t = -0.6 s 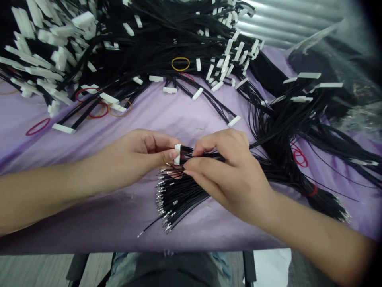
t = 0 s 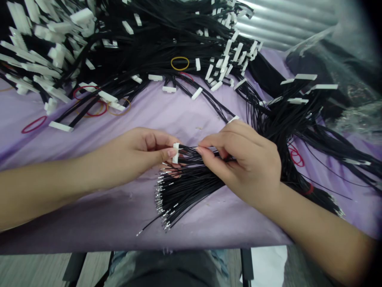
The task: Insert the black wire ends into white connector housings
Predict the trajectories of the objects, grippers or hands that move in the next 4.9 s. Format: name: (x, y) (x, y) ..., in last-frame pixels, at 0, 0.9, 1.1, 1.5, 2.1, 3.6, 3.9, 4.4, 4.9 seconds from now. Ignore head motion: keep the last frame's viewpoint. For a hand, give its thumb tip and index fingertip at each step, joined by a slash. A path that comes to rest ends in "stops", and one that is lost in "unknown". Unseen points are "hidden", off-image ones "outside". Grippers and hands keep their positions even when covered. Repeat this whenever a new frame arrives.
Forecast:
black wire with metal tip: hidden hidden hidden hidden (189, 169) (202, 159) (202, 158) (200, 157) (198, 158)
left hand: (184, 154)/(191, 161) (184, 153)/(194, 156) (185, 157)/(196, 159) (186, 154)/(189, 160) (179, 148)/(187, 152) (180, 151)/(187, 157) (181, 152)/(188, 158) (183, 151)/(187, 158) (183, 152)/(182, 158)
right hand: (202, 147)/(200, 150) (196, 147)/(196, 146) (194, 150)/(192, 150) (193, 161)/(193, 158) (191, 172)/(191, 168) (207, 160)/(210, 167) (208, 160)/(211, 168) (206, 158)/(207, 166) (207, 160)/(206, 169)

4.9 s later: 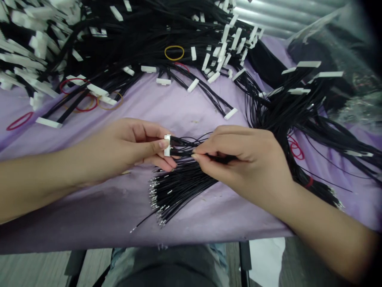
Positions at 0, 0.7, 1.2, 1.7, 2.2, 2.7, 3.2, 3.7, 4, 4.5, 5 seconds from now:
white connector housing with black wires: (167, 145) (168, 146) (163, 134) (165, 142) (166, 143) (165, 143) (165, 144) (163, 144) (163, 145) (166, 143) (173, 139)
black wire with metal tip: (193, 153) (181, 148) hidden hidden hidden hidden hidden hidden hidden hidden hidden
black wire with metal tip: hidden hidden (184, 165) (190, 147) (191, 143) (193, 144) (192, 145) (191, 145) (183, 147) (185, 145) hidden
left hand: (176, 146)/(175, 154) (177, 148)/(179, 152) (173, 132)/(176, 137) (175, 142)/(177, 148) (172, 143)/(182, 149) (173, 143)/(180, 151) (175, 139)/(182, 150) (177, 142)/(181, 151) (176, 145)/(184, 151) (175, 141)/(189, 123) (174, 153)/(188, 123)
right hand: (202, 154)/(201, 163) (185, 149)/(184, 156) (188, 165)/(189, 167) (198, 146)/(198, 151) (196, 142)/(193, 148) (201, 143)/(193, 147) (199, 144)/(194, 148) (199, 143)/(193, 149) (191, 147)/(188, 149) (193, 159)/(187, 148) (181, 175)/(178, 151)

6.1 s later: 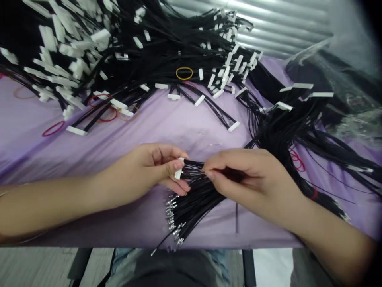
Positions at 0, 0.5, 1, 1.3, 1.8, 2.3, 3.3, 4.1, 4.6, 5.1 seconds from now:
white connector housing with black wires: (180, 168) (180, 169) (179, 168) (179, 169) (180, 168) (179, 168) (179, 166) (179, 167) (179, 158) (178, 161)
black wire with metal tip: (202, 171) (204, 173) (203, 173) (202, 175) (198, 174) (193, 173) (195, 170) (193, 170) hidden hidden
left hand: (188, 165)/(190, 165) (185, 166)/(194, 165) (186, 166)/(193, 165) (185, 166)/(193, 166) (187, 165)/(196, 168) (185, 165)/(193, 166) (184, 164)/(191, 163) (186, 164)/(191, 163) (185, 155)/(190, 153) (186, 157)/(190, 156)
right hand: (209, 177)/(206, 184) (209, 177)/(211, 185) (209, 175)/(210, 184) (207, 178)/(208, 185) (203, 176)/(203, 185) (196, 175)/(197, 180) (200, 171)/(199, 172) (199, 173)/(204, 184) (199, 193)/(195, 182) (203, 184)/(196, 183)

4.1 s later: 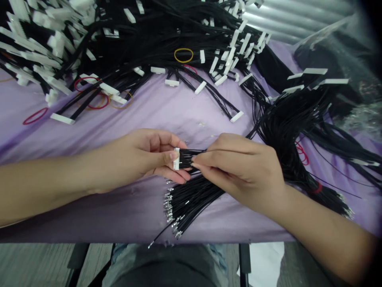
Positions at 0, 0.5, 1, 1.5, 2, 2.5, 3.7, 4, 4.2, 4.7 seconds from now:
white connector housing with black wires: (177, 159) (177, 150) (176, 152) (176, 153) (179, 160) (180, 160) (179, 159) (178, 154) (176, 146) (176, 150)
black wire with metal tip: hidden (191, 176) (197, 174) (195, 184) (197, 162) (195, 164) (188, 162) (188, 160) hidden hidden
black wire with metal tip: hidden hidden hidden hidden hidden hidden hidden hidden (189, 169) (199, 165)
left hand: (185, 156)/(190, 155) (183, 146)/(189, 143) (184, 147)/(189, 147) (185, 149)/(190, 147) (187, 157)/(192, 155) (188, 160)/(193, 156) (189, 156)/(191, 155) (187, 154)/(191, 149) (183, 144)/(187, 141) (186, 147)/(190, 146)
right hand: (199, 166)/(204, 177) (198, 187)/(194, 175) (203, 178)/(196, 176) (202, 189)/(197, 193) (201, 165)/(198, 172) (200, 166)/(204, 175) (192, 162)/(193, 171) (195, 165)/(194, 164) (192, 177)/(193, 172) (202, 167)/(201, 171)

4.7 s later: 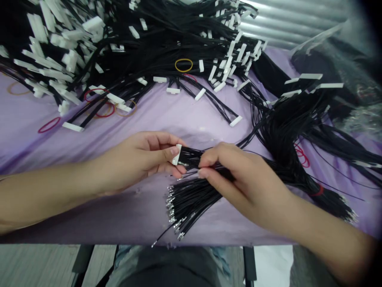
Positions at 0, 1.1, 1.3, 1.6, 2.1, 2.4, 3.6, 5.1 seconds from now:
black wire with metal tip: (198, 168) (198, 162) (197, 163) (197, 162) (193, 164) (189, 164) hidden hidden
black wire with metal tip: hidden hidden hidden hidden hidden hidden (195, 176) (201, 157)
left hand: (186, 151)/(189, 150) (190, 159)/(193, 158) (189, 159)/(192, 159) (188, 159)/(191, 156) (187, 156)/(192, 158) (185, 158)/(191, 158) (187, 155)/(192, 151) (185, 158)/(194, 156)
right hand: (201, 170)/(200, 174) (199, 164)/(202, 175) (201, 166)/(202, 177) (200, 162)/(201, 172) (195, 166)/(198, 173) (190, 167)/(194, 173) (203, 177)/(197, 180) (207, 164)/(206, 171)

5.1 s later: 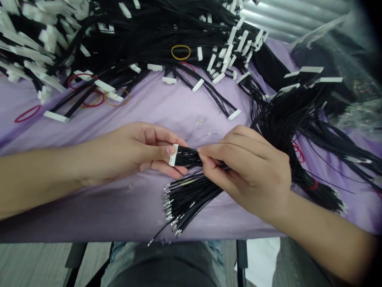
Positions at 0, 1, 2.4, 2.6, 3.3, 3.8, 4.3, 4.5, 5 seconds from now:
black wire with metal tip: hidden hidden hidden hidden hidden hidden hidden (188, 177) (197, 176)
left hand: (182, 152)/(191, 150) (181, 148)/(190, 145) (185, 154)/(191, 149) (186, 154)/(192, 148) (186, 154)/(192, 150) (184, 155)/(192, 149) (186, 144)/(192, 142) (188, 147)/(193, 143) (186, 151)/(191, 143)
right hand: (205, 158)/(204, 165) (195, 182)/(189, 160) (200, 157)/(206, 162) (198, 156)/(202, 160) (199, 158)/(203, 161) (193, 156)/(196, 161) (193, 177)/(194, 181) (194, 173)/(193, 178) (198, 176)/(194, 180)

